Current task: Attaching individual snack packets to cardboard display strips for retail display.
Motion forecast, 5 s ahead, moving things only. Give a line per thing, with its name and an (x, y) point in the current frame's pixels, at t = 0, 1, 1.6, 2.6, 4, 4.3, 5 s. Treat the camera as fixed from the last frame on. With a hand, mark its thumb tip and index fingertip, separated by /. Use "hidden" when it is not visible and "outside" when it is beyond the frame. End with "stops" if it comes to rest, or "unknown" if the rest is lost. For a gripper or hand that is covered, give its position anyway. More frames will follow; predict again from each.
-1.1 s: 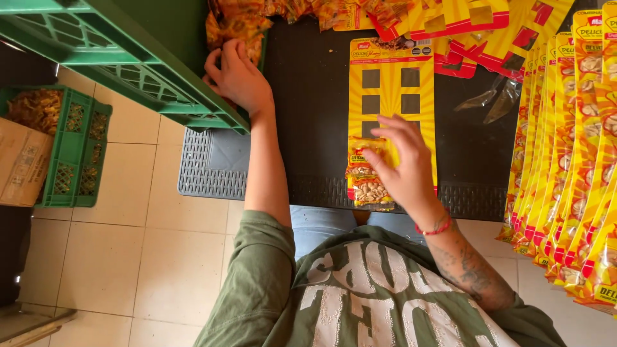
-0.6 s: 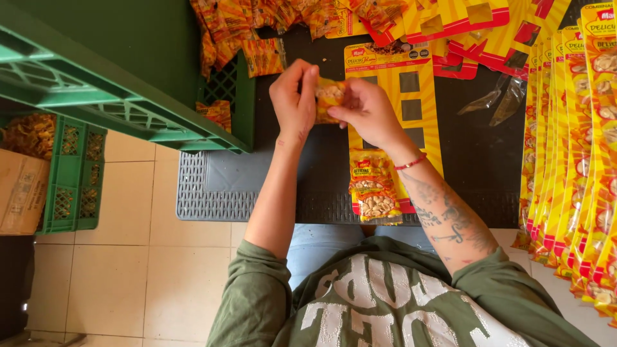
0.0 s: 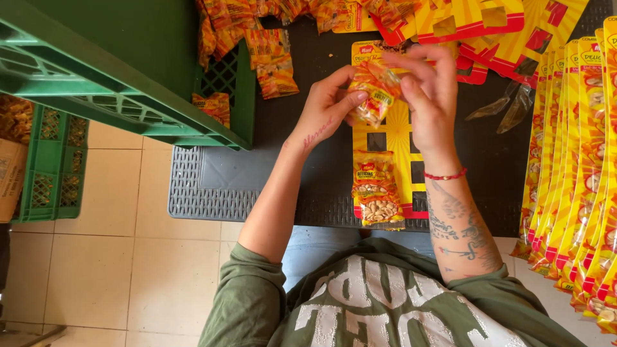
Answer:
orange peanut packet: (374, 93) (374, 156) (369, 153) stops
orange peanut packet: (277, 79) (277, 79) (316, 90) (371, 79) (364, 128) stops
orange peanut packet: (267, 45) (267, 45) (267, 45) (267, 45) (315, 69) (367, 117) (366, 97)
left hand: (368, 94)/(368, 86) (367, 139)/(357, 132) (296, 78)/(294, 65) (361, 96)/(339, 87) (297, 60)/(302, 78) (371, 102)/(356, 104) (382, 110)/(372, 74)
right hand: (394, 82)/(403, 63) (387, 137)/(392, 119) (363, 107)/(377, 104) (378, 92)/(400, 61) (368, 92)/(377, 74) (374, 90)/(375, 91) (361, 35)/(358, 34)

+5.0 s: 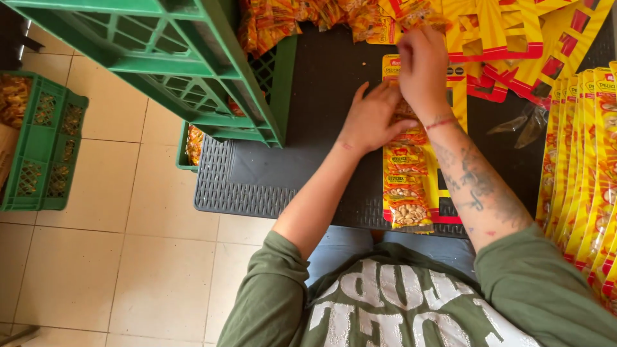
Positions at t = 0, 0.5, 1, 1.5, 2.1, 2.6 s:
yellow cardboard display strip: (425, 140) (409, 140) (427, 140) stops
orange peanut packet: (403, 108) (385, 103) (391, 105) stops
orange peanut packet: (422, 20) (391, 30) (453, 149) (455, 204) (446, 201) (446, 218)
left hand: (417, 120)/(409, 87) (390, 125)/(390, 93) (439, 170)/(430, 154) (423, 208)/(420, 199) (424, 231)/(431, 215) (428, 44)/(426, 20)
right hand: (402, 50)/(400, 49) (366, 42)/(384, 26) (479, 136)/(479, 138) (440, 192)/(456, 177) (429, 211)/(439, 184) (457, 212)/(457, 204)

